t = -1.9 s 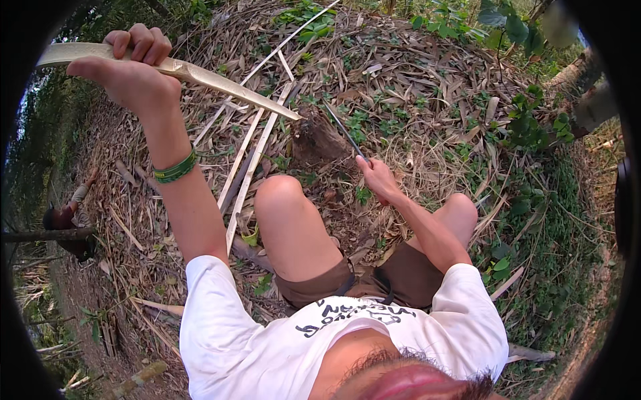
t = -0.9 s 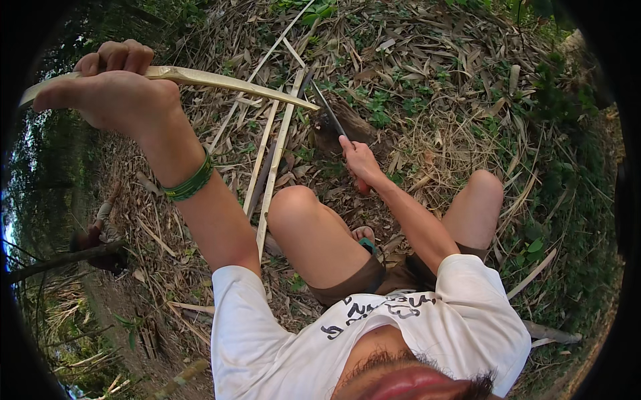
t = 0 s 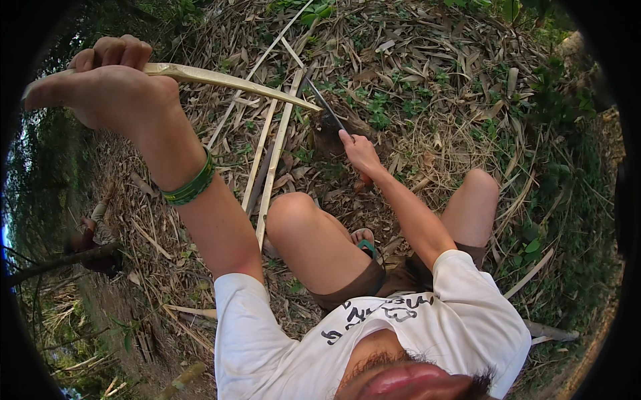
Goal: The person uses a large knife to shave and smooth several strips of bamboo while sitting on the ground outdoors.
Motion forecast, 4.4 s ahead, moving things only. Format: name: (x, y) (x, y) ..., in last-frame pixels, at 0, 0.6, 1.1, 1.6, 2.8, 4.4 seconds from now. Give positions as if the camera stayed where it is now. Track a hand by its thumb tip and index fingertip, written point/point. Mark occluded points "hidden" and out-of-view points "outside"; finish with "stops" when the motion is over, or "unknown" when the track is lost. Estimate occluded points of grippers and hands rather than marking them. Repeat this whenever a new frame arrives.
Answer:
large knife with reddish handle: (334, 116) (325, 100) (328, 119) (337, 122) outside (470, 96)
pointed bamboo strip with dark back: (165, 69) (165, 83) (166, 75) (153, 78) (143, 138) (378, 229)
right hand: (341, 131)/(348, 149) (336, 117)/(342, 137) (335, 132)/(343, 151) (345, 133)/(348, 155) outside/(430, 9) (453, 90)/(455, 100)

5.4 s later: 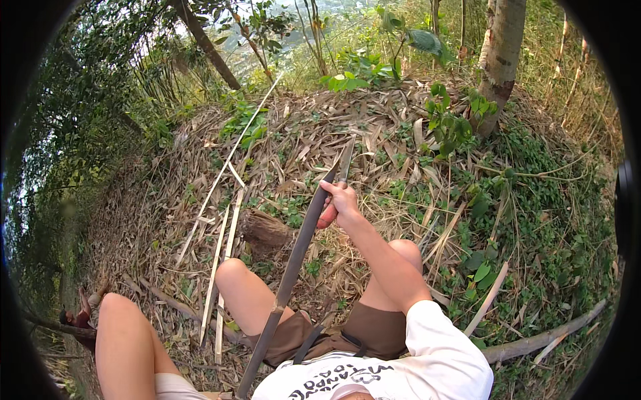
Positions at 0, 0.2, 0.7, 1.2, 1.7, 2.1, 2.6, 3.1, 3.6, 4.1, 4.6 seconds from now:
large knife with reddish handle: (343, 174) (336, 177) (324, 176) (311, 178) (316, 173) (319, 177) (314, 180) (324, 175) (326, 166) (325, 144) (325, 170)
pointed bamboo strip with dark back: (278, 308) (276, 311) (271, 307) (267, 311) (276, 283) (300, 216) (296, 223) (277, 301) (282, 287) (272, 297) (272, 316)
right hand: (322, 182)/(330, 189) (316, 184)/(324, 190) (307, 180)/(317, 185) (295, 184)/(303, 188) (301, 180)/(309, 185) (305, 178)/(314, 184) (301, 180)/(312, 187) (306, 179)/(316, 183) (310, 170)/(315, 175) (322, 163)/(326, 173) (327, 193)/(347, 199)

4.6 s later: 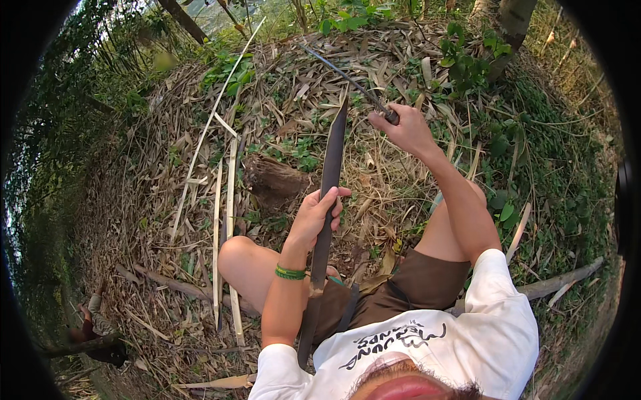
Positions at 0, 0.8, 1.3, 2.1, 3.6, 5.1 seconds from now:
large knife with reddish handle: (366, 93) (336, 139) (329, 156) (322, 154) (325, 157) (337, 106)
left hand: (335, 188)/(348, 194) (318, 189)/(340, 203) (317, 188)/(334, 202) (321, 182)/(336, 201) (334, 209)/(340, 224) (317, 225)/(334, 243)
right hand: (370, 120)/(391, 127) (367, 150)/(376, 144) (364, 160)/(375, 153) (359, 155)/(367, 150) (363, 160)/(374, 156) (371, 131)/(381, 129)

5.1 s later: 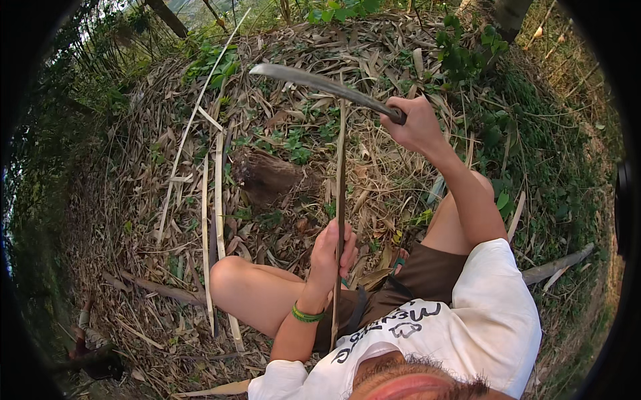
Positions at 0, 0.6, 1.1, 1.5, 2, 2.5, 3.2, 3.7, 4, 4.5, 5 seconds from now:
large knife with reddish handle: (343, 92) (341, 111) (321, 167) (330, 161) (322, 149) (336, 120) (358, 74) (376, 55) (378, 47) (408, 62) (420, 79)
pointed bamboo strip with dark back: (338, 280) (343, 289) (339, 290) (344, 285) (341, 281) (344, 289) (337, 292) (336, 296) (333, 292) (238, 230) (251, 150)
left hand: (328, 220)/(346, 239) (347, 227)/(349, 238) (346, 217)/(344, 228) (347, 214)/(347, 226) (334, 211)/(347, 231) (338, 213)/(351, 233) (312, 215)/(333, 241) (311, 310)/(335, 310) (306, 364)/(337, 368) (168, 336)/(166, 320) (97, 303)/(93, 280)
right hand: (380, 118)/(389, 117) (375, 126)/(387, 125) (367, 163)/(371, 155) (369, 148)/(374, 142) (368, 154)/(380, 151) (380, 120)/(388, 118) (360, 117)/(357, 123) (354, 81)/(353, 82) (355, 71)/(354, 74) (388, 61)/(386, 66) (409, 65)/(408, 74)

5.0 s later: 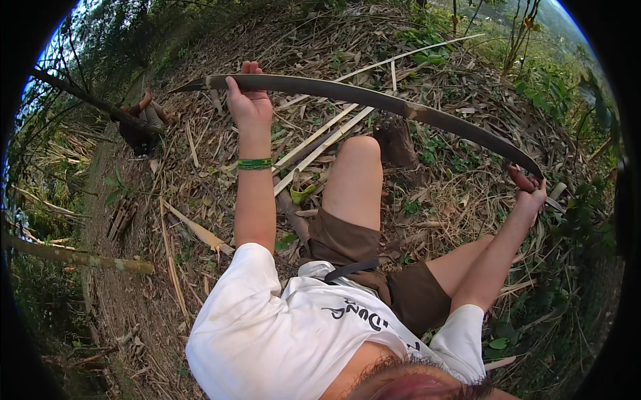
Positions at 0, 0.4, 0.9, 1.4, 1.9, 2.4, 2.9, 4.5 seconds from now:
large knife with reddish handle: (542, 195) (537, 182) (528, 167) (510, 165) (512, 140) (502, 136) (495, 136) (480, 130)
pointed bamboo strip with dark back: (409, 110) (357, 98) (343, 113) (368, 125) (306, 113) (298, 155) (292, 170) (307, 136)
wide pale bamboo strip: (334, 138) (334, 138) (334, 138) (334, 138) (334, 138) (334, 138) (334, 138) (311, 159)
left hand: (224, 81)/(239, 69) (212, 88)/(230, 72) (223, 116)/(238, 106) (228, 129)/(238, 127) (229, 156)/(239, 150) (250, 193)/(256, 190) (259, 193)/(265, 194) (279, 183)/(290, 193)
right hand: (544, 179)/(538, 183) (537, 163)/(532, 166) (526, 151)/(521, 154) (520, 151)/(514, 154) (504, 128)/(499, 130) (494, 125)/(493, 128) (488, 127)/(486, 132) (475, 125)/(471, 129)

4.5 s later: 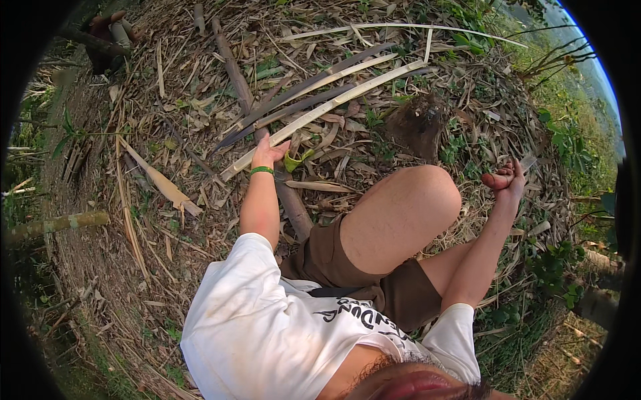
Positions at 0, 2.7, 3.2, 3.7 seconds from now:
large knife with reddish handle: (520, 167) (491, 166) (485, 153) (483, 148)
wide pale bamboo strip: (316, 113) hidden outside outside
right hand: (518, 160)/(512, 161) (480, 186)/(479, 202) (477, 175)/(470, 191) (473, 166)/(470, 182)

